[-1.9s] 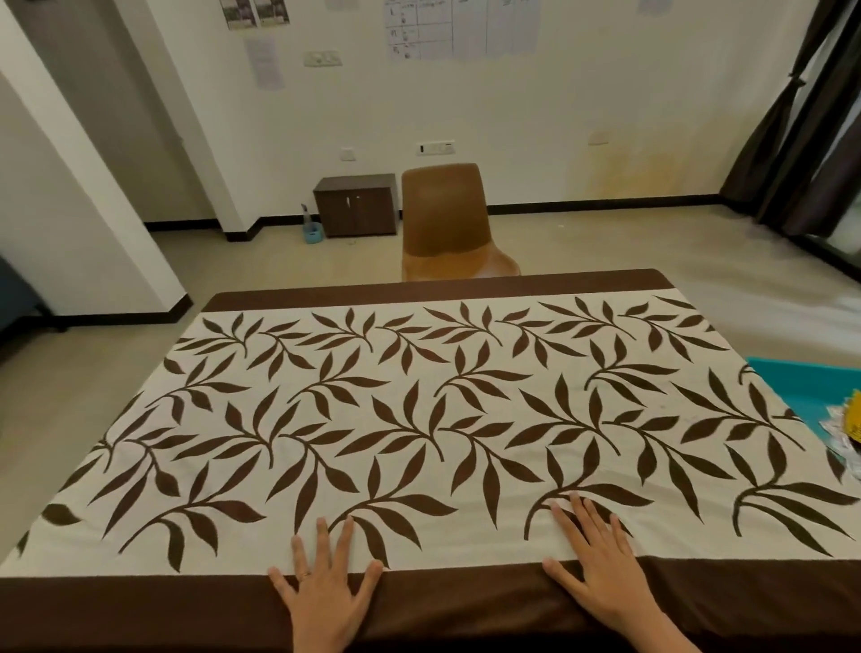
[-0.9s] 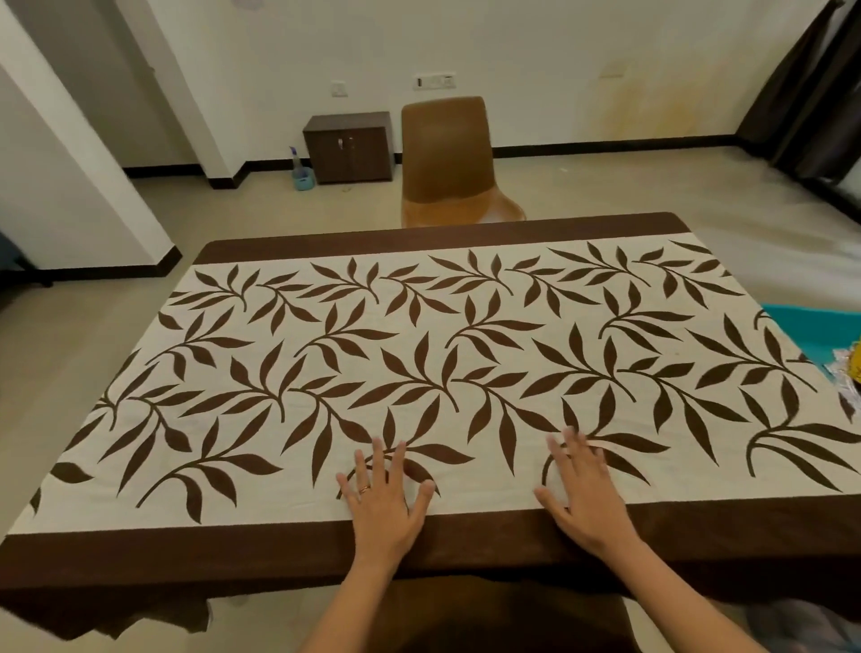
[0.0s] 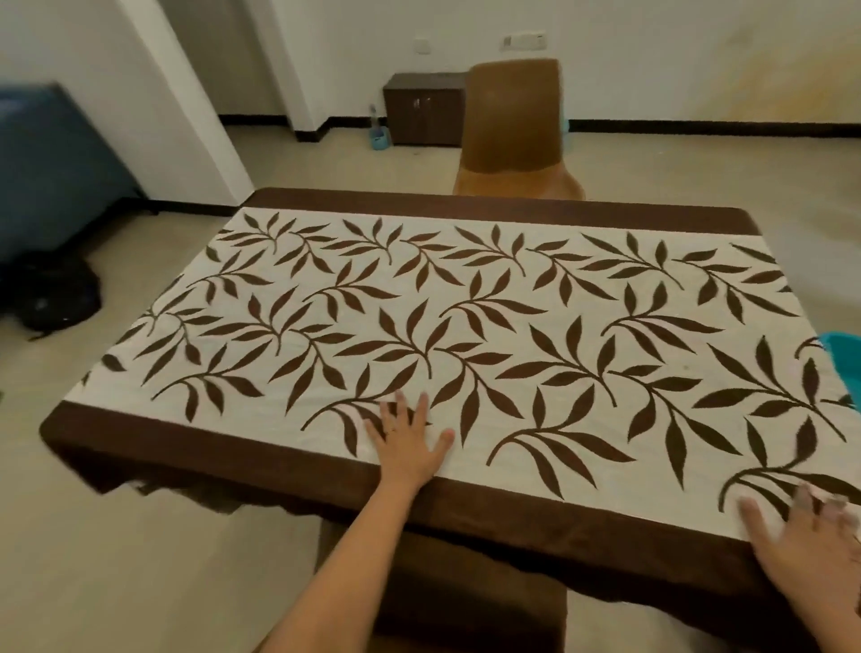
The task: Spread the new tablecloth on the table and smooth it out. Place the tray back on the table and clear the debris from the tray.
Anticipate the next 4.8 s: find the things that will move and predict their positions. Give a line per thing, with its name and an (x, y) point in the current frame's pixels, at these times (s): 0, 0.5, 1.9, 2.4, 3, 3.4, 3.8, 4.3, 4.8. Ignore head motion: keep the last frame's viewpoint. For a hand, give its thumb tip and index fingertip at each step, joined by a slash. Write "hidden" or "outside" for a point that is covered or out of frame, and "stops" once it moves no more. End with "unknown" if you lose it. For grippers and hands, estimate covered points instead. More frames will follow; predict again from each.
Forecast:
left hand: (453, 426)/(421, 390) (468, 432)/(436, 393) (643, 472)/(609, 424) (687, 450)/(638, 426) outside outside outside outside outside

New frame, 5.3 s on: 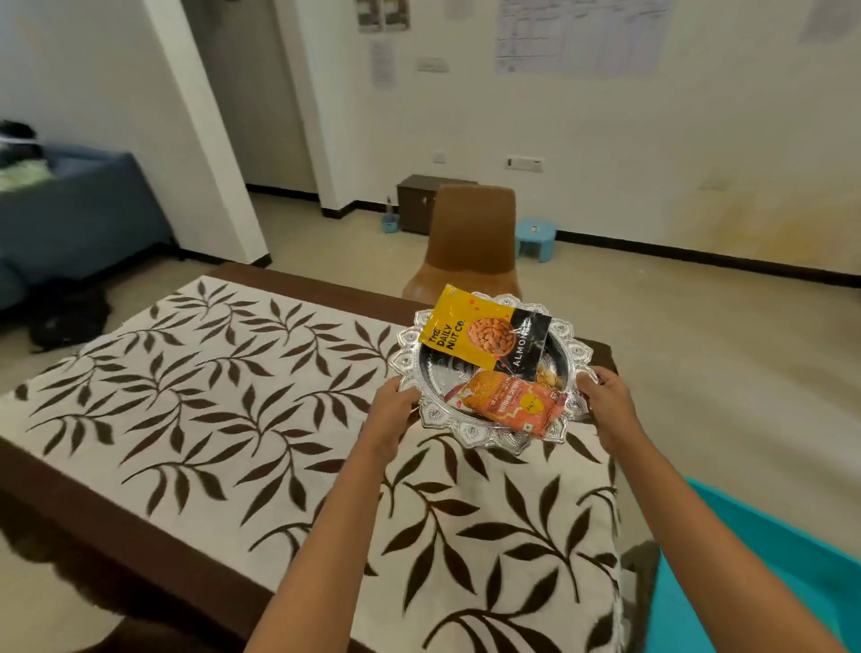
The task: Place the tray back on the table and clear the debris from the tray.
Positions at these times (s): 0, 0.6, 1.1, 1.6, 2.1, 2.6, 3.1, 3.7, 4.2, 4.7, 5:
ornate silver tray: (492, 369) (287, 361) (271, 350) (260, 346) stops
yellow and black almond packet: (486, 333) (280, 329) (261, 323) (255, 318) (269, 312) (288, 311) (366, 281) (391, 419) (335, 399) stops
orange snack packet: (511, 401) (299, 386) (279, 373) (272, 369) (276, 352) (403, 374) (417, 424) (423, 420) stops
handful of nut shells: (549, 378) (314, 356) (288, 346) (280, 344) (272, 342) (264, 340) (264, 340) (264, 340) (264, 340) (270, 356) (262, 359)
left hand: (422, 396)/(432, 384) (219, 394)/(231, 376) (204, 376)/(215, 364) (195, 357)/(187, 357) (238, 335)/(244, 347) (251, 322)/(250, 334) (328, 279)/(322, 280) (362, 405)/(347, 393) (244, 317)/(244, 315) (264, 380)/(254, 360) (251, 377)/(246, 358)
right hand: (576, 378)/(571, 374) (356, 357)/(355, 359) (332, 350)/(334, 349) (293, 335)/(316, 333) (280, 344)/(288, 347) (406, 367)/(413, 376) (449, 389)/(449, 400) (407, 423)/(426, 419) (325, 331)/(321, 321) (301, 364)/(303, 355) (299, 349)/(303, 340)

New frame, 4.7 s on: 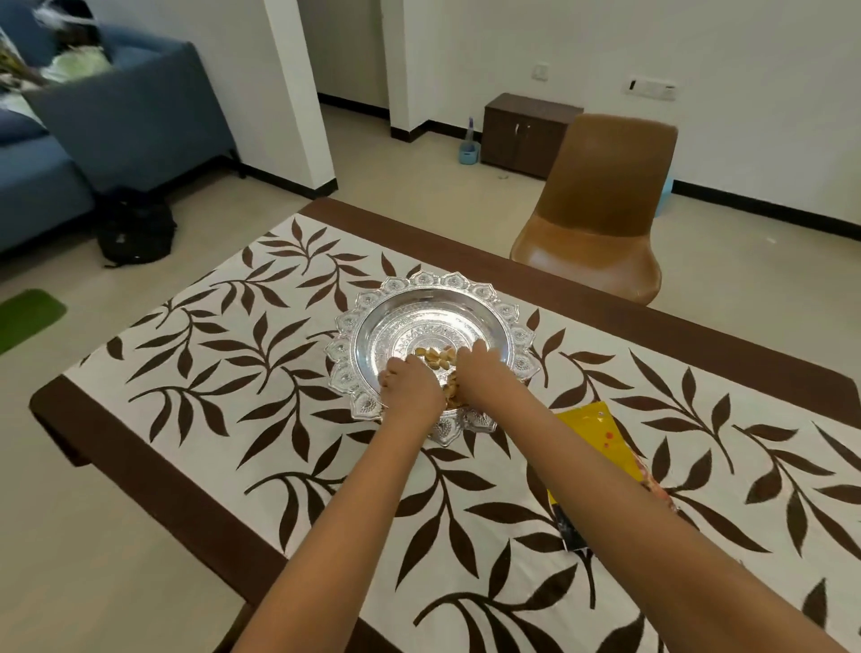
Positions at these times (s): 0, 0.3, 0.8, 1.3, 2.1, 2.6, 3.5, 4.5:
handful of nut shells: (441, 372) (435, 377) (436, 379) (426, 379) (409, 376) (452, 367) (506, 338) (432, 343)
left hand: (423, 397)/(405, 364) (409, 392)/(397, 360) (407, 372)/(406, 343) (392, 345)/(402, 330) (378, 348)/(379, 331) (449, 373)/(389, 339) (478, 360)/(462, 357) (413, 324)/(437, 312)
right hand: (465, 375)/(462, 359) (467, 357)/(466, 341) (466, 352)/(469, 335) (422, 405)/(426, 332) (397, 370)/(402, 359) (447, 312)/(446, 328) (504, 311)/(504, 322) (441, 319)/(429, 327)

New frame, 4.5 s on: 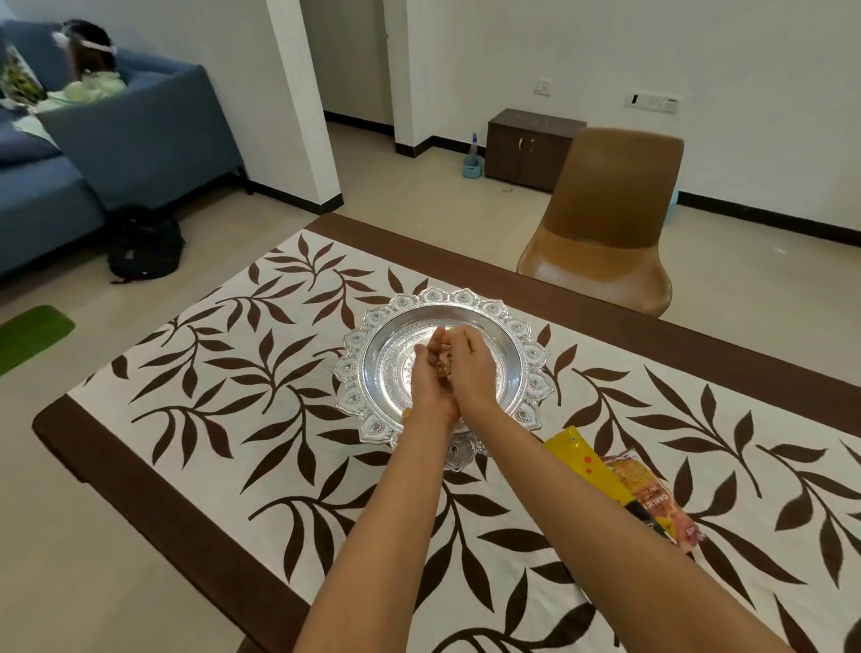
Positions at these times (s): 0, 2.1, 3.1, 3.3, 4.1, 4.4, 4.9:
handful of nut shells: (445, 364) outside outside outside outside hidden hidden
left hand: (423, 343)/(449, 330) outside outside outside outside outside outside
right hand: (453, 338)/(440, 346) outside outside outside outside outside outside

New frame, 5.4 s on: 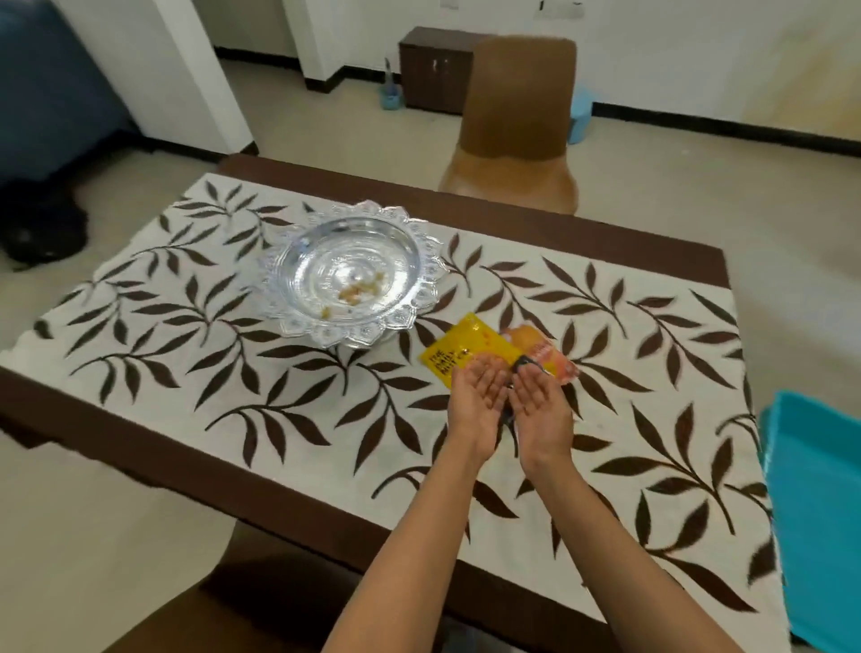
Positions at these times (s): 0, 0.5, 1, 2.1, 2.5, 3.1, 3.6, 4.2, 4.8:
small bunch of nut shell bits: (358, 291) (358, 291) (330, 299) (348, 313) (347, 315) (353, 312) (389, 272) (375, 295) (375, 294)
left hand: (460, 358)/(494, 355) (366, 293)/(401, 298) (242, 292)/(256, 280) (286, 324)/(280, 327) (286, 323)/(284, 323) (300, 308)/(291, 295) (360, 307)/(365, 308) (352, 324)/(361, 317) (310, 291)/(319, 278)
right hand: (541, 375)/(525, 364) (413, 267)/(401, 256) (347, 301)/(337, 303) (349, 322)/(335, 321) (351, 326)/(344, 320) (352, 301)/(350, 300) (382, 272)/(377, 267) (377, 314)/(369, 315) (374, 311)/(371, 316)

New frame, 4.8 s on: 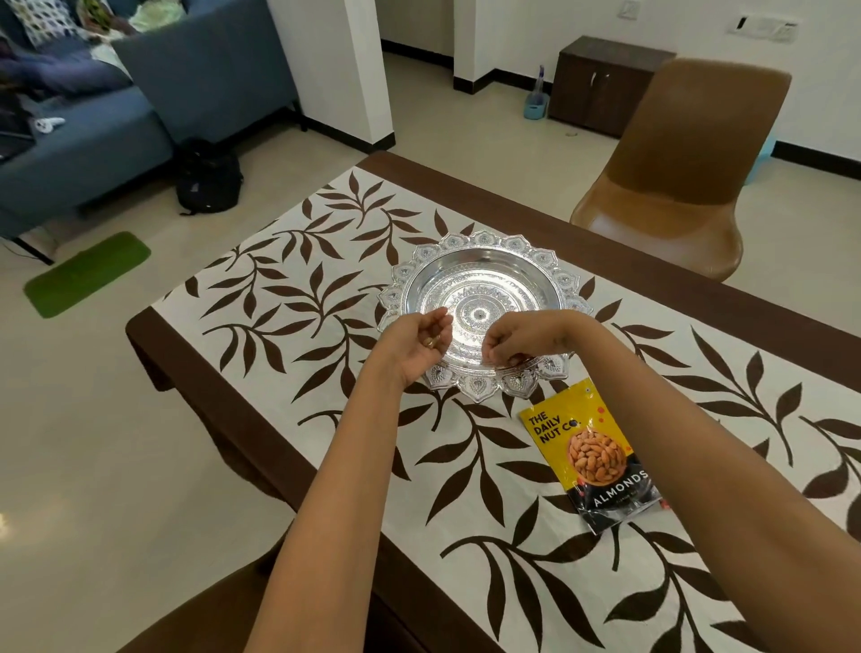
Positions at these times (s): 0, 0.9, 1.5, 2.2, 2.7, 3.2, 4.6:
small bunch of nut shell bits: (500, 345) (488, 349) (527, 325) (494, 346) (517, 335) (505, 343) (497, 347)
left hand: (433, 325)/(447, 315) (444, 332)/(442, 340) (465, 351)/(455, 342) (457, 343)/(450, 337) (447, 345)/(455, 343) (435, 311)/(449, 316) (470, 345)/(472, 341)
right hand: (493, 361)/(489, 365) (465, 357)/(493, 350) (512, 306)/(508, 324) (477, 363)/(485, 357) (506, 350)/(508, 348) (497, 354)/(498, 349) (495, 352)/(498, 349)

